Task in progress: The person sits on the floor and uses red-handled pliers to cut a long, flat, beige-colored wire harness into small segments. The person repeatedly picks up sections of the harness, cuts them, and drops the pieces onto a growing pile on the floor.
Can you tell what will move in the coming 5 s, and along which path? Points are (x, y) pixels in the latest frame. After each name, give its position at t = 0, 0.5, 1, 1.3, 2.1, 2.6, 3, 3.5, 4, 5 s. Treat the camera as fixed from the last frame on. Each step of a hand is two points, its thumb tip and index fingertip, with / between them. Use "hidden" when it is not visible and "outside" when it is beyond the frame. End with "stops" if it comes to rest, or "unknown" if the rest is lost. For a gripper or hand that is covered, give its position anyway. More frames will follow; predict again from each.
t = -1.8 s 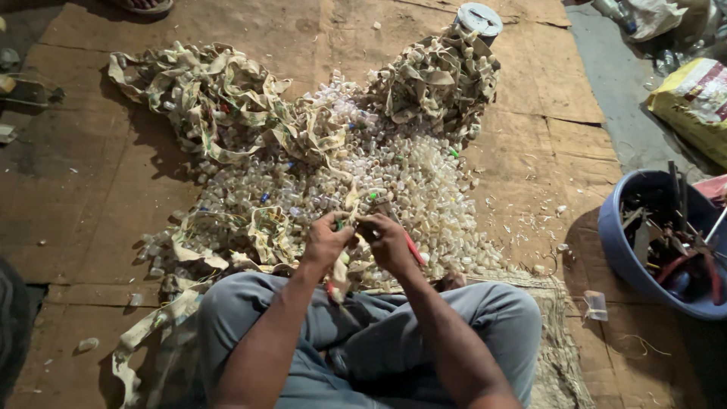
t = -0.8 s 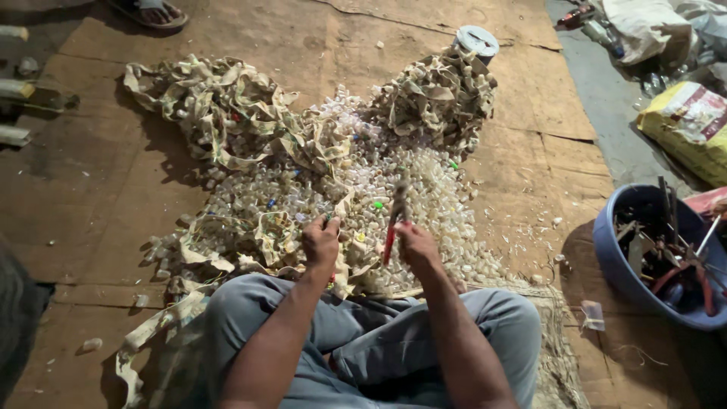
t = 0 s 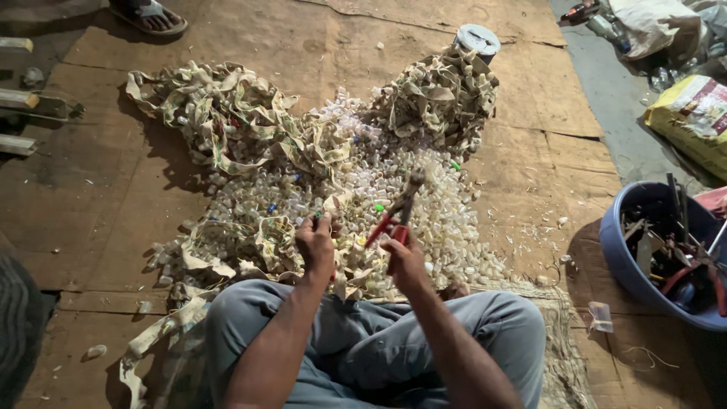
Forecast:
red-handled pliers: (399, 212) (349, 250) (350, 245) (352, 243) (380, 234) (399, 239) (405, 241) (415, 244) (415, 244) (371, 238)
long flat beige wire harness: (331, 210) (325, 205) (329, 204) (329, 204) (323, 202) (343, 208) (368, 221) (355, 219) (355, 224) (319, 215)
left hand: (326, 216)/(333, 220) (323, 212)/(323, 216) (327, 215)/(326, 217) (327, 212)/(327, 213) (318, 207)/(322, 206) (339, 224)/(343, 213) (379, 280)/(378, 275) (356, 228)/(355, 238) (358, 228)/(355, 237) (327, 217)/(326, 224)
right hand: (386, 241)/(388, 226) (356, 285)/(351, 276) (356, 281)/(352, 269) (365, 270)/(366, 256) (372, 245)/(377, 256) (396, 243)/(401, 248) (379, 226)/(372, 225) (364, 233)/(367, 233) (378, 226)/(373, 226) (373, 239)/(359, 244)

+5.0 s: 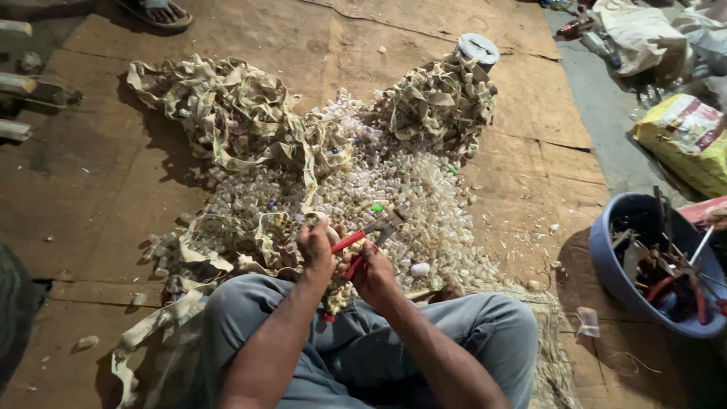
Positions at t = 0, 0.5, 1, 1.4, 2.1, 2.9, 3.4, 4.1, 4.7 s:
red-handled pliers: (368, 239) (422, 207) (355, 240) (357, 236) (363, 241) (392, 234) (389, 265) stops
long flat beige wire harness: (316, 216) (317, 210) (310, 206) (315, 204) (301, 200) (328, 209) (347, 216) (345, 221) (333, 218)
left hand: (323, 218)/(323, 224) (325, 210)/(328, 220) (314, 207)/(315, 215) (323, 208)/(324, 217) (311, 201)/(312, 205) (336, 222)/(333, 220) (353, 233)/(345, 240) (354, 225)/(353, 224) (340, 222)/(339, 217)
right hand: (368, 240)/(354, 246) (403, 231)/(402, 225) (376, 263)/(367, 252) (375, 261)/(366, 250) (356, 252)/(358, 274) (388, 248)/(389, 257) (367, 206)/(362, 201) (364, 223)/(360, 226) (390, 267)/(408, 249)

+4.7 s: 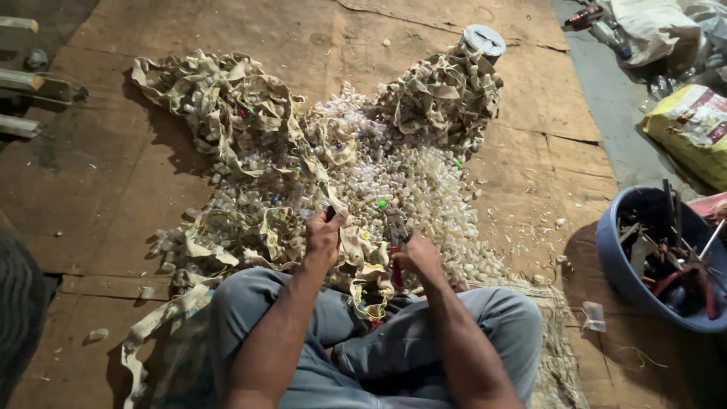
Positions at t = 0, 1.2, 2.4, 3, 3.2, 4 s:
red-handled pliers: (396, 252) (370, 227) (362, 236) (375, 233) (381, 230) (385, 239)
long flat beige wire harness: (337, 208) (310, 192) (327, 198) (318, 195) (318, 194) (361, 222)
left hand: (345, 212)/(344, 206) (320, 200)/(315, 195) (335, 201)/(326, 196) (323, 203)/(323, 199) (323, 204)/(322, 196) (351, 237)/(369, 231)
right hand: (394, 257)/(412, 239) (375, 235)/(360, 246) (367, 261)/(376, 244) (369, 244)/(376, 262) (375, 240)/(378, 254) (392, 226)/(396, 220)

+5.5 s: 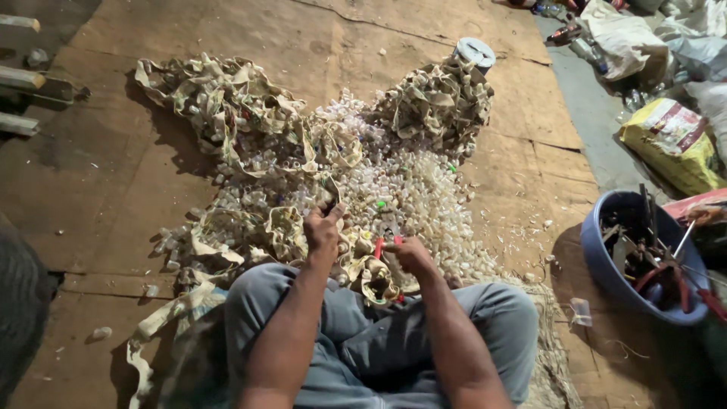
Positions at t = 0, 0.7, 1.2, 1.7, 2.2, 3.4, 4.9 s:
red-handled pliers: (387, 239) (382, 214) (387, 232) (371, 229) (365, 230) (381, 228) (400, 263)
long flat beige wire harness: (332, 198) (322, 185) (325, 184) (334, 188) (334, 191) (321, 196) (361, 212)
left hand: (342, 208)/(338, 205) (330, 188)/(324, 185) (335, 192)/(331, 190) (343, 196)/(335, 189) (338, 198)/(334, 193) (324, 201)/(325, 203) (369, 223)/(369, 219)
right hand: (382, 244)/(395, 258) (381, 225)/(370, 235) (389, 250)/(385, 246) (383, 259)/(375, 251) (363, 253)/(366, 263) (376, 244)/(377, 252) (380, 222)/(376, 228)

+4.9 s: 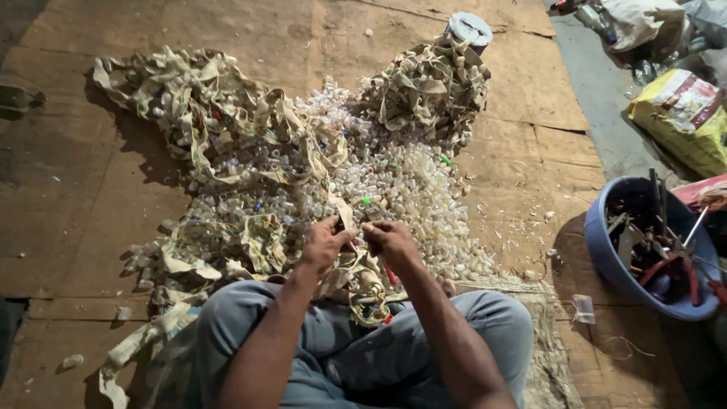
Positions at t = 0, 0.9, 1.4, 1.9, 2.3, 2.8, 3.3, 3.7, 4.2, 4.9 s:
red-handled pliers: (390, 270) (404, 209) (363, 237) (365, 251) (351, 241) (351, 242) (350, 241) (347, 243) (343, 253) (373, 242)
long flat beige wire harness: (345, 218) (325, 205) (297, 203) (299, 196) (311, 200) (314, 201) (314, 200) (312, 199) (308, 192) (292, 188)
left hand: (355, 230)/(354, 225) (335, 219)/(323, 211) (303, 213)/(303, 205) (307, 208)/(308, 212) (315, 211)/(315, 210) (319, 211)/(307, 207) (319, 212)/(305, 210) (317, 206)/(315, 204) (311, 200)/(307, 193) (285, 199)/(290, 194)
right hand: (366, 228)/(362, 234) (406, 215)/(399, 223) (362, 244)/(351, 256) (373, 267)/(367, 256) (371, 271)/(362, 261) (371, 272)/(361, 260) (369, 271)/(363, 260) (345, 264)/(355, 268) (343, 279)/(348, 284) (362, 260)/(369, 275)

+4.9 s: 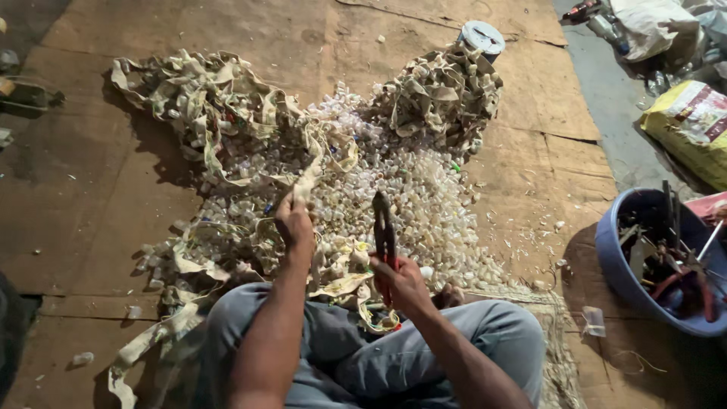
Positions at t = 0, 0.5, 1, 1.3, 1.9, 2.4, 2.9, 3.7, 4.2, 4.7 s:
red-handled pliers: (385, 244) (381, 244) (400, 238) (420, 253) (420, 253) (420, 253) (401, 242) (374, 238) (376, 254) (371, 248)
long flat beige wire harness: (303, 189) (319, 204) (352, 214) (368, 230) (363, 233) (351, 221) (335, 214) (313, 212) (319, 205) (325, 206)
left hand: (296, 199)/(301, 195) (324, 214)/(325, 204) (343, 232)/(352, 224) (364, 250)/(364, 246) (371, 237)/(349, 224) (362, 230)/(351, 218) (350, 223)/(336, 208) (325, 219)/(306, 206) (329, 210)/(313, 196) (339, 215)/(323, 194)
right hand: (373, 262)/(379, 277) (376, 262)/(377, 262) (405, 240)/(411, 233) (375, 230)/(375, 221) (379, 232)/(377, 239) (386, 223)/(387, 239) (401, 259)/(412, 256) (373, 249)/(363, 260) (382, 280)/(383, 272) (383, 279)/(381, 272)

